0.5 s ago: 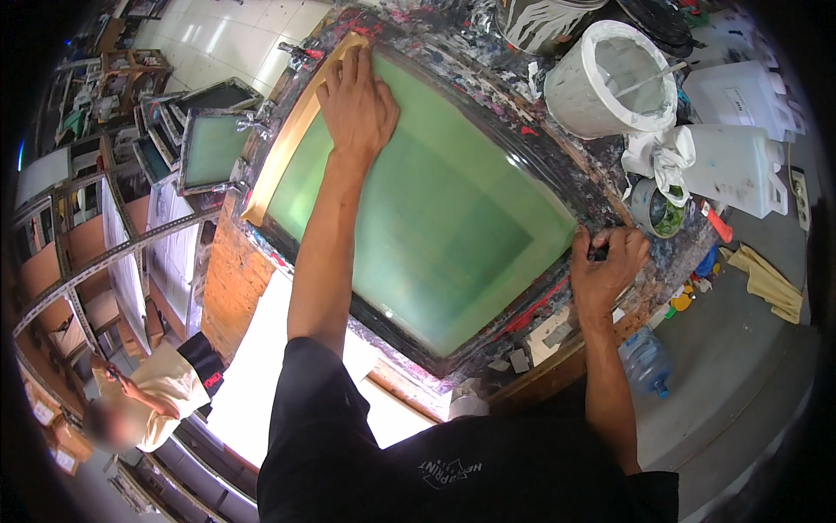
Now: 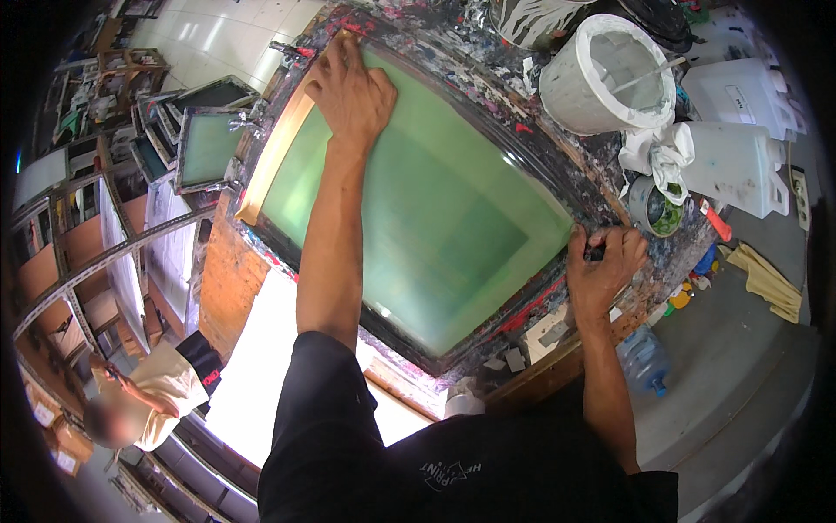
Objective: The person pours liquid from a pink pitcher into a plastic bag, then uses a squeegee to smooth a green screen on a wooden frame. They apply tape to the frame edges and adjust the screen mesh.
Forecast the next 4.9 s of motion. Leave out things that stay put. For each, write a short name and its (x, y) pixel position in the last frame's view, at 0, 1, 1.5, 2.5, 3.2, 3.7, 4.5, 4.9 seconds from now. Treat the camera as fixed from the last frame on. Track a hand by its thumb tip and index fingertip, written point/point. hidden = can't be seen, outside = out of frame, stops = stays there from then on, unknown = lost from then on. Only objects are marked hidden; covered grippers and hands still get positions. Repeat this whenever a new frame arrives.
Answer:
left hand: (371, 69)/(350, 37) (376, 65)/(355, 34) (372, 60)/(346, 35) (376, 44)/(357, 38) (380, 87)/(388, 56) (462, 171)/(497, 137) (522, 251)/(557, 225) (512, 219)/(542, 190)

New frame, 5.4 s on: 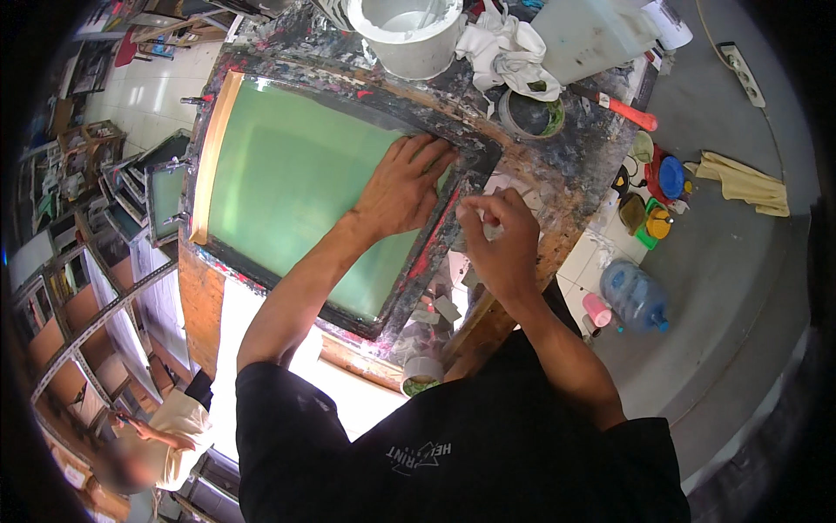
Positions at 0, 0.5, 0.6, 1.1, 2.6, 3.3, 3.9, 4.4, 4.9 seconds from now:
left hand: (430, 192)/(455, 156) (412, 179)/(429, 146) (381, 151)/(388, 118) (311, 103)/(299, 79) (209, 233)/(195, 241) (230, 246)/(206, 262) (243, 261)/(213, 280) (207, 235)/(188, 265) (269, 266)/(242, 255)
right hand: (466, 211)/(469, 204) (459, 175)/(474, 136) (445, 144)/(460, 98) (467, 131)/(456, 92) (255, 58)/(268, 34) (269, 64)/(271, 39) (271, 70)/(251, 41) (257, 67)/(240, 34) (289, 80)/(265, 69)

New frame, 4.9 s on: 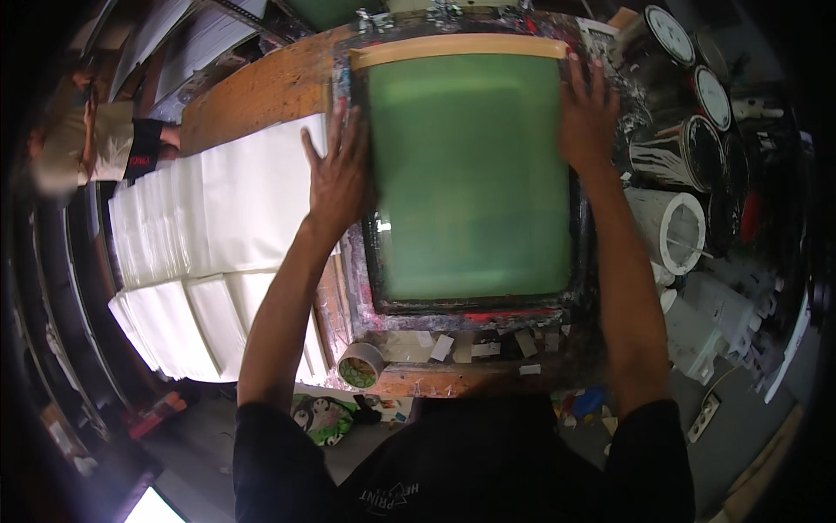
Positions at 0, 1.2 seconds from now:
left hand: (367, 156)/(363, 119) (389, 130)/(370, 106)

